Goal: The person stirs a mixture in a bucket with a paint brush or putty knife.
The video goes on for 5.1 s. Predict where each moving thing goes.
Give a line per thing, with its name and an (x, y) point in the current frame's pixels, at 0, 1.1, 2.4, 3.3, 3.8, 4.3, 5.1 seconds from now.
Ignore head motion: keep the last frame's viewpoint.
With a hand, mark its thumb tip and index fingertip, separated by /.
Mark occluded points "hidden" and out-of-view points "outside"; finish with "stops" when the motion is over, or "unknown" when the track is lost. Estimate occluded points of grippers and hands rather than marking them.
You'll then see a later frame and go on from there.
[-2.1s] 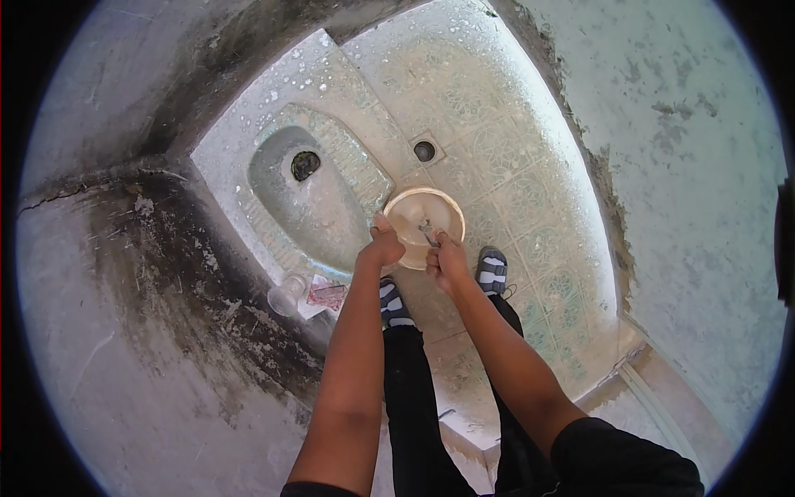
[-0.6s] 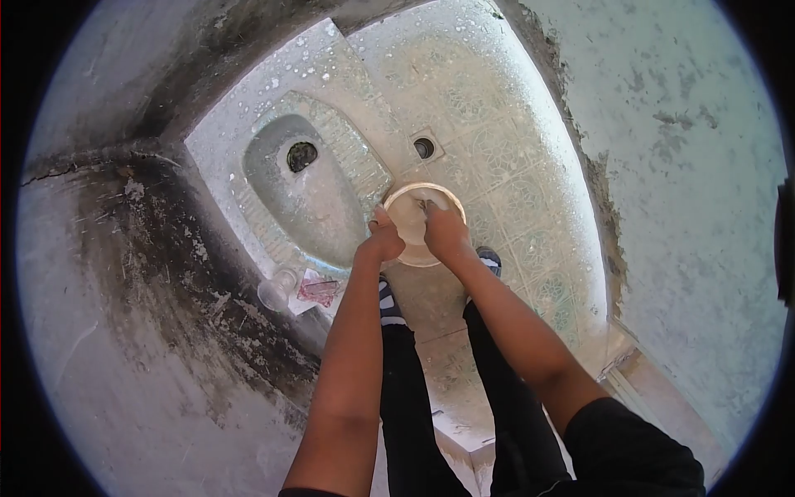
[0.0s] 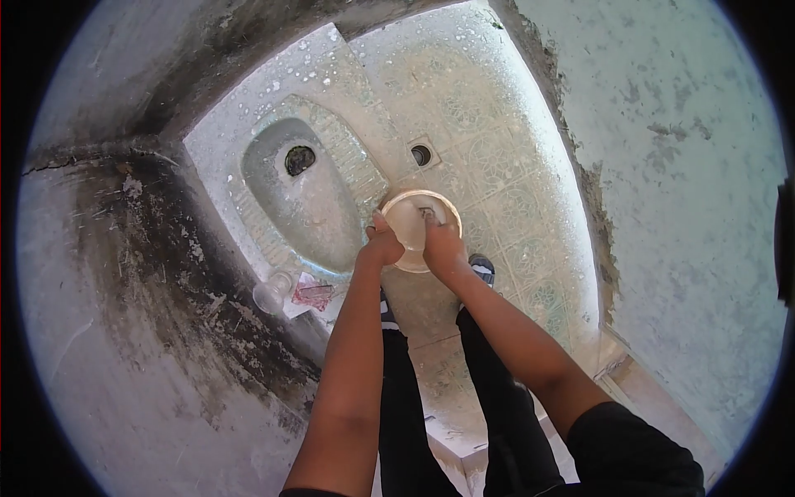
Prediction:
small cream plastic bucket: (420, 230) (419, 230) (419, 231) (419, 230) (423, 228) (458, 288) hidden
metal putty knife: (425, 215) (418, 225) (430, 242) (432, 244) (447, 235) (480, 305) hidden
left hand: (396, 247)/(370, 215) (395, 248)/(373, 220) (394, 249)/(371, 213) (424, 264)/(426, 263) (425, 251)/(423, 251) (462, 318)/(462, 330) unknown
right hand: (433, 238)/(432, 225) (422, 234)/(425, 231) (435, 246)/(435, 242) (445, 253)/(446, 243) (455, 241)/(459, 234) (489, 325)/(496, 305) unknown

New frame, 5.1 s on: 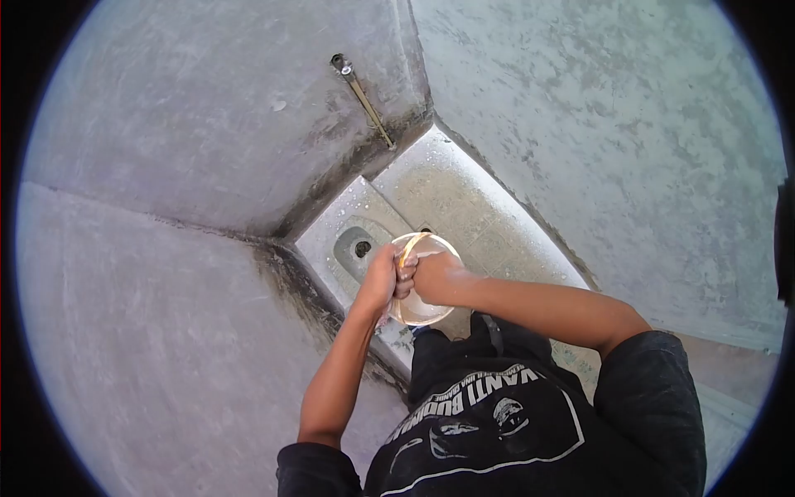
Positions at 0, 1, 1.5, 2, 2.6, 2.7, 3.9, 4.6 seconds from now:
small cream plastic bucket: (420, 280) (452, 282) (445, 277) (428, 265) (434, 279) (432, 280) (410, 305) (390, 302)
metal putty knife: hidden (455, 266) (445, 284) hidden hidden hidden (412, 311) (409, 302)
left hand: (399, 246)/(403, 264) (447, 244)/(445, 261) (441, 235)/(441, 257) (412, 246)/(414, 265) (417, 259)/(416, 277) (412, 256)/(412, 274) (404, 272)/(389, 288) (392, 288)/(393, 288)
right hand: (426, 289)/(427, 285) (459, 275)/(469, 267) (441, 277)/(451, 271) (434, 275)/(435, 272) (441, 283)/(439, 280) (444, 293)/(441, 290) (429, 317)/(433, 311) (403, 311)/(415, 316)

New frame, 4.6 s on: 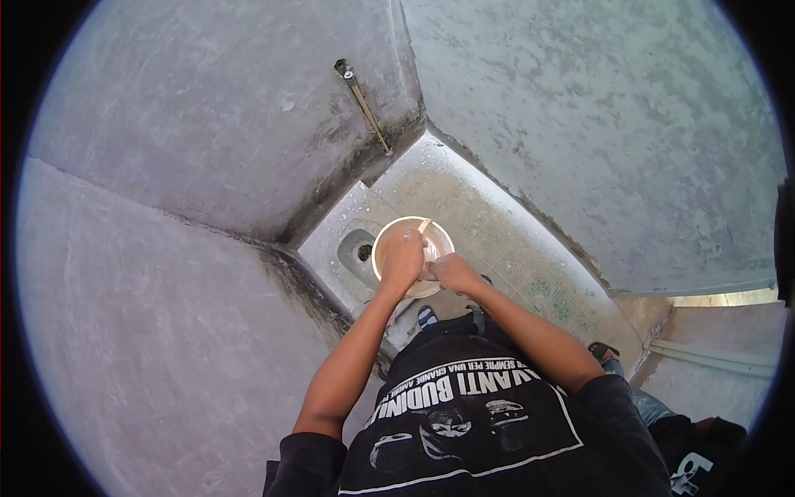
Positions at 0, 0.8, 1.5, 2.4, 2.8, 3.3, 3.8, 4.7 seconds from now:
small cream plastic bucket: (415, 256) (399, 225) (411, 225) (420, 237) (422, 251) (427, 266) (424, 260) (422, 259)
metal putty knife: (431, 261) (463, 223) (468, 205) (446, 242) (439, 254) (442, 267) (437, 259) (419, 262)
left hand: (417, 241)/(417, 243) (383, 199)/(396, 210) (391, 192)/(402, 200) (419, 205)/(420, 217) (412, 233)/(412, 241) (423, 261)/(422, 261) (421, 253)/(421, 256) (361, 321)/(369, 319)
right hand: (427, 268)/(437, 276) (499, 241)/(498, 231) (509, 224)/(503, 204) (436, 236)/(441, 238) (438, 254)/(449, 259) (444, 268)/(448, 271) (441, 263)/(446, 262) (424, 269)/(427, 261)

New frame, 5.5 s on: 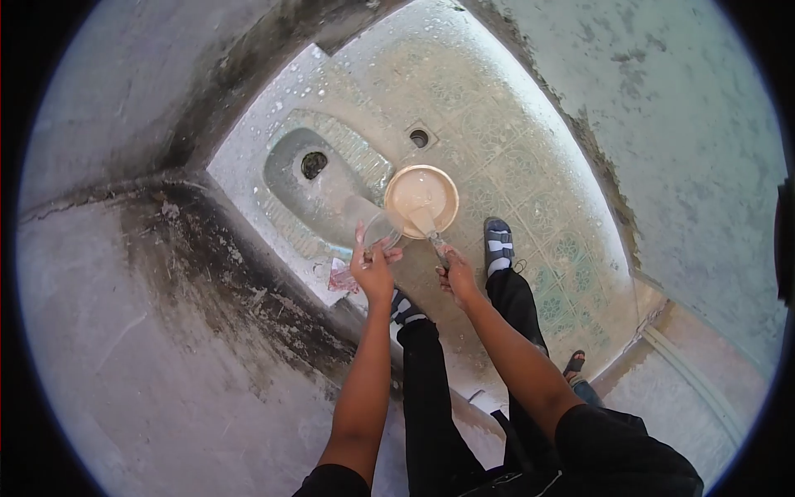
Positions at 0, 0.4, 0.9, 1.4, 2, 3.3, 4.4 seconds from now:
metal putty knife: (432, 236) (440, 233) (440, 231) (443, 234) (438, 231) (438, 230) (428, 198)
clear plastic cup: (371, 224) (394, 192) (397, 188) (408, 191) (394, 206) (393, 197) (348, 245)
left hand: (378, 247)/(358, 224) (404, 218)/(389, 193) (406, 219)/(394, 194) (417, 223)/(409, 198) (403, 230)/(380, 208) (404, 221)/(386, 199) (352, 256)/(335, 245)
right hand: (449, 250)/(440, 249) (455, 248)/(446, 247) (455, 248)/(446, 246) (457, 248)/(447, 247) (457, 243)/(452, 248) (448, 240)/(447, 248) (425, 213)/(431, 209)

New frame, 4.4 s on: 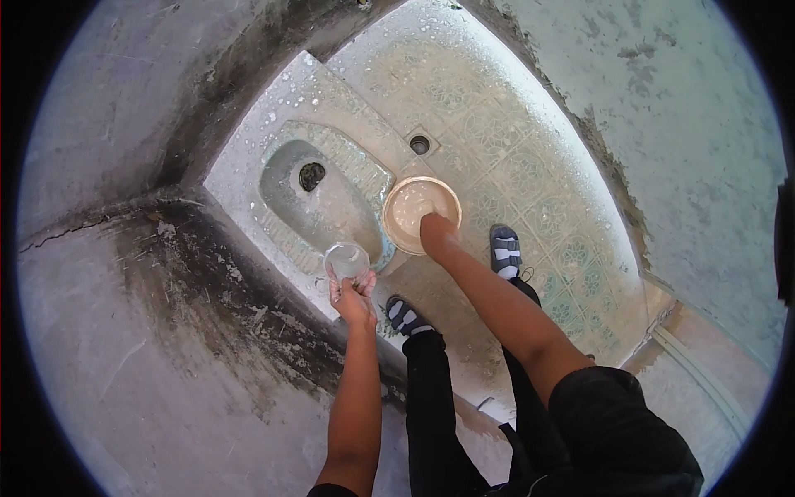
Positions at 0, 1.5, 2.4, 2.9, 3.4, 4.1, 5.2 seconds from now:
metal putty knife: (430, 211) (416, 228) (424, 236) (440, 243) (437, 240) (428, 236) (429, 237)
clear plastic cup: (347, 265) (346, 260) (377, 216) (413, 216) (406, 215) (412, 341) (441, 346)
left hand: (351, 277)/(333, 265) (351, 275)/(330, 260) (390, 246)/(381, 230) (418, 252)/(419, 235) (409, 250)/(411, 230) (414, 343)/(411, 340) (447, 361)/(450, 372)
right hand: (426, 227)/(433, 223) (412, 225)/(409, 235) (428, 241)/(433, 247) (434, 238)/(435, 245) (435, 241)/(442, 229) (435, 242)/(435, 226) (435, 239)/(441, 230)

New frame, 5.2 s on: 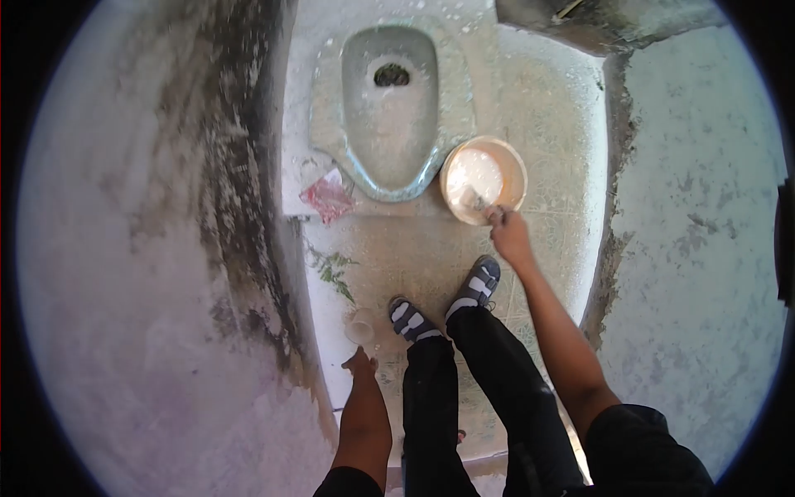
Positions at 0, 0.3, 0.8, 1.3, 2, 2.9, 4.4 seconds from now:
metal putty knife: (482, 206) (510, 182) (500, 176) (492, 190) (479, 181) (513, 183) (469, 182)
left hand: (358, 346)/(351, 358) (403, 255)/(386, 240) (460, 156)/(450, 144) (461, 157)/(456, 144) (459, 160)/(452, 149) (463, 158)/(454, 146) (461, 160)/(452, 142)
right hand: (490, 212)/(495, 210) (520, 196)/(523, 192) (497, 189)/(498, 184) (472, 198)/(473, 200) (474, 180)/(468, 187) (500, 188)/(506, 192) (459, 181)/(460, 189)

